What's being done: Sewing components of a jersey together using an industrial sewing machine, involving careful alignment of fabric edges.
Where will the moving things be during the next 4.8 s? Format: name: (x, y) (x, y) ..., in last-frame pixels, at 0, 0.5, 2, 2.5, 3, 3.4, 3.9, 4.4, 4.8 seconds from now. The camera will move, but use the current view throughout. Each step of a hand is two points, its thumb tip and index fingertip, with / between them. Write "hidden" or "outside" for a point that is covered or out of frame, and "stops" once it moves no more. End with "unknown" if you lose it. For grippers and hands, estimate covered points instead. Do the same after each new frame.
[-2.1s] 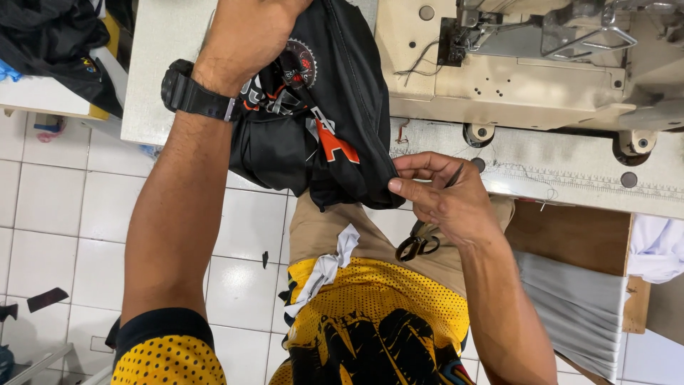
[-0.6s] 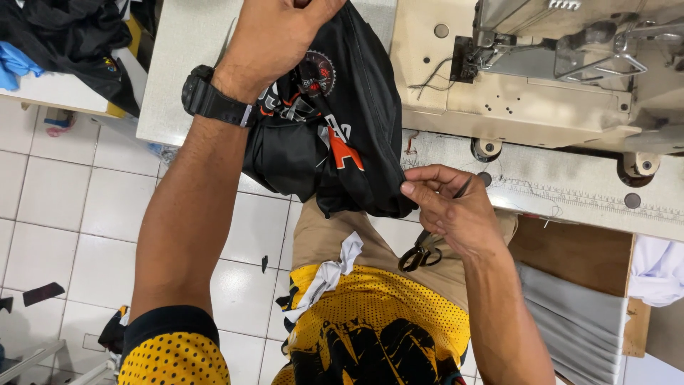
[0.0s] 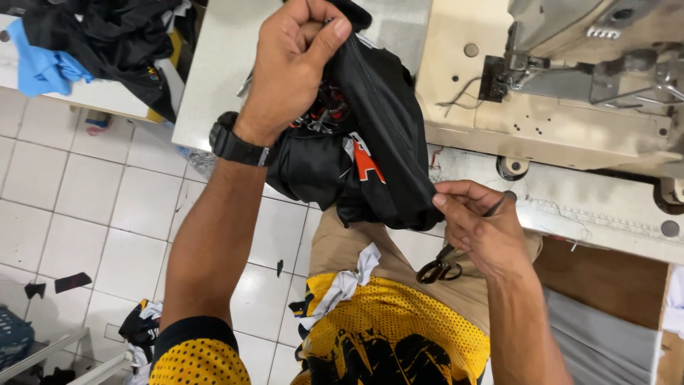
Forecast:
black printed jersey: (353, 134) (350, 134) (359, 128) (353, 130) (347, 127) (333, 126) (329, 121) (335, 121) (336, 131)
black scissors: (451, 251) (449, 250) (455, 249) (455, 249) (451, 245) (438, 247) (434, 247) (442, 252) (449, 257)
right hand: (435, 200)/(433, 193) (433, 203)/(432, 194) (430, 210)/(431, 195) (429, 210)/(433, 198) (425, 206)/(431, 198) (413, 205)/(420, 195) (406, 213)/(412, 195) (415, 204)/(417, 192) (428, 221)/(414, 216)

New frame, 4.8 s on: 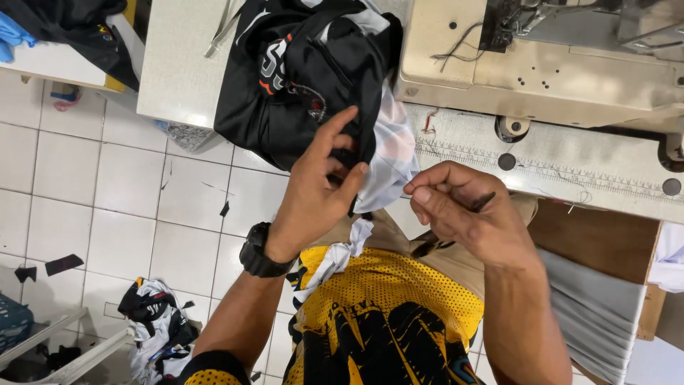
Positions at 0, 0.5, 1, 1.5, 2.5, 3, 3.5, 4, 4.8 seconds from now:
black printed jersey: (315, 96) (314, 84) (306, 91) (310, 89) (308, 93) (320, 95) (344, 93) (355, 91) (335, 86)
black scissors: (444, 233) (437, 230) (431, 236) (435, 238) (494, 225) (456, 237) (476, 238) stops
left hand: (353, 167)/(345, 108) (367, 145)/(375, 122) (341, 161)/(357, 135) (355, 178)/(355, 121) (357, 163)/(338, 105) (389, 131)/(389, 121) (378, 100)/(373, 102) (378, 87)/(378, 76) (432, 170)/(423, 172)
right hand: (420, 195)/(405, 190) (403, 201)/(390, 191) (417, 201)/(403, 189) (434, 194)/(413, 180) (482, 174)/(516, 154) (434, 179)/(428, 172) (446, 186)/(434, 179) (455, 191)/(444, 175) (451, 187)/(435, 175)

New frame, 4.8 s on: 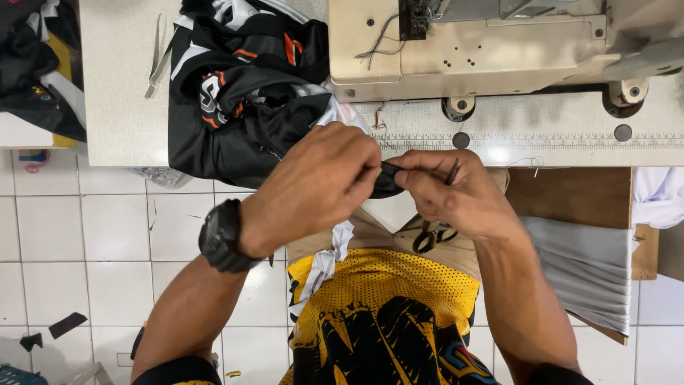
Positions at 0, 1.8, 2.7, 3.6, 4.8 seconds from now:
black printed jersey: (262, 107) (264, 125) (259, 120) stops
black scissors: (436, 225) (434, 206) stops
left hand: (373, 169)/(365, 173) (35, 162)/(24, 164) (354, 142)/(346, 140) (358, 146)/(353, 142) (353, 160)/(350, 157)
right hand: (401, 180)/(383, 171) (433, 138)/(436, 136) (437, 128)/(431, 132) (443, 121)/(440, 130) (444, 123)/(439, 131)

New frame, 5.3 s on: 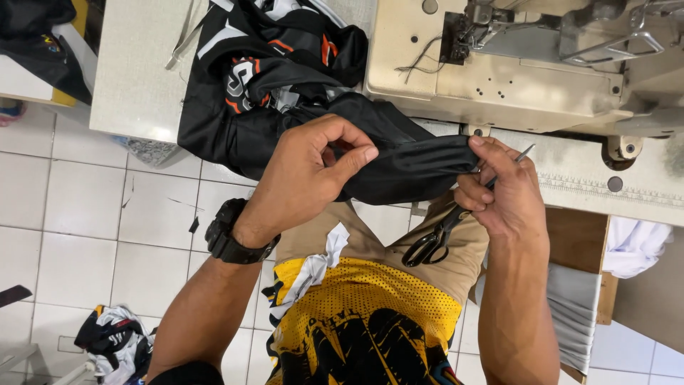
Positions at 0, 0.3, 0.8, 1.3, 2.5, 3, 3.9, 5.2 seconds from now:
black printed jersey: (289, 107) (288, 104) (289, 103) (293, 101) (301, 96) (311, 98) (316, 102) (300, 103)
black scissors: (453, 219) (452, 218) (453, 218) (454, 221) (466, 238) (428, 220) (480, 201) (393, 218)
left hand: (373, 152)/(374, 149) (367, 150)/(367, 152) (389, 152)/(387, 136) (397, 140)/(397, 131) (391, 148)/(396, 146) (406, 154)/(408, 152) (405, 170)/(407, 164) (362, 153)/(336, 124)
right hand: (474, 146)/(471, 154) (474, 147)/(470, 154) (481, 148)/(475, 152) (481, 152)/(474, 156) (490, 160)/(467, 167) (423, 225)/(418, 222) (472, 174)/(478, 165) (399, 201)/(421, 187)

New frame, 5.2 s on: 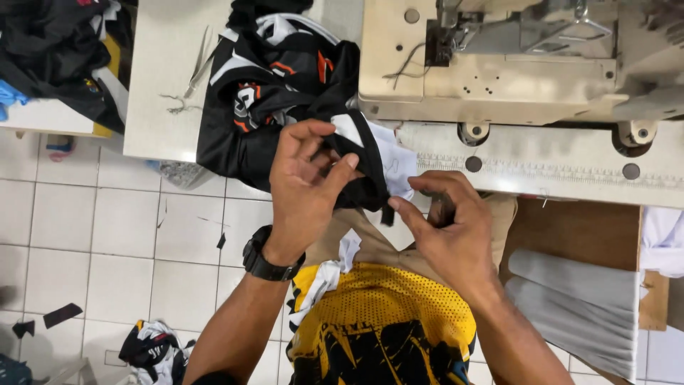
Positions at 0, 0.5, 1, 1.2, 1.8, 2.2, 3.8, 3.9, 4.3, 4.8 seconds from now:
black printed jersey: (294, 112) (284, 116) (281, 121) (277, 122) (278, 124) (277, 120) hidden hidden (311, 77) (326, 85)
black scissors: (389, 214) (438, 211) (469, 214) (461, 218) (436, 228) (446, 214) (641, 186) (637, 195) outside outside
left hand: (354, 154)/(328, 128) (355, 166)/(313, 116) (349, 181)/(328, 128) (360, 179)/(359, 159) (341, 189)/(341, 178) (352, 183)/(353, 175) unknown
right hand: (395, 197)/(414, 182) (382, 197)/(391, 183) (412, 188)/(414, 174) (375, 231)/(367, 222) (378, 215)/(392, 186) (411, 182)/(417, 176) (556, 121)/(555, 85) (598, 59)/(626, 5) outside (509, 176)/(524, 172)

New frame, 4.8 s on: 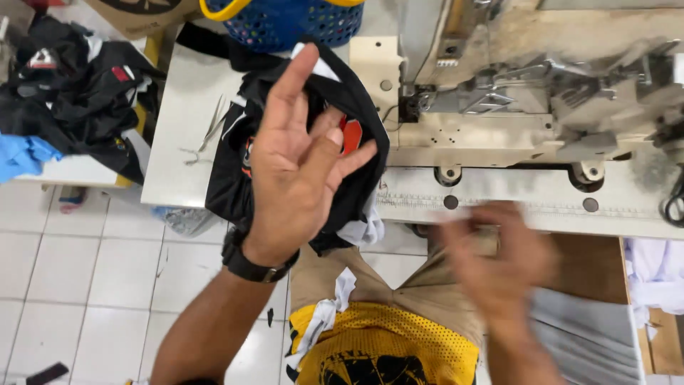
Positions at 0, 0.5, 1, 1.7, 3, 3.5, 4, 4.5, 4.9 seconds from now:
black printed jersey: (315, 144) (319, 180) (303, 185) (310, 182) (317, 185) (323, 186) (318, 176) (332, 161) (325, 149)
left hand: (339, 131)/(302, 54) (310, 134)/(303, 126) (326, 143)/(317, 140) (315, 145)/(313, 143) (354, 171)/(351, 169) (359, 182)/(352, 178) (342, 133)/(335, 125) (386, 115)/(372, 103) (379, 128)/(388, 96)
right hand: (473, 211)/(484, 208) (405, 146)/(408, 126) (383, 167)/(381, 146) (384, 174)/(391, 172) (387, 186)/(387, 196) (387, 189)/(391, 194) (383, 189)/(385, 192) (386, 180)/(390, 179) (391, 174)/(394, 171)

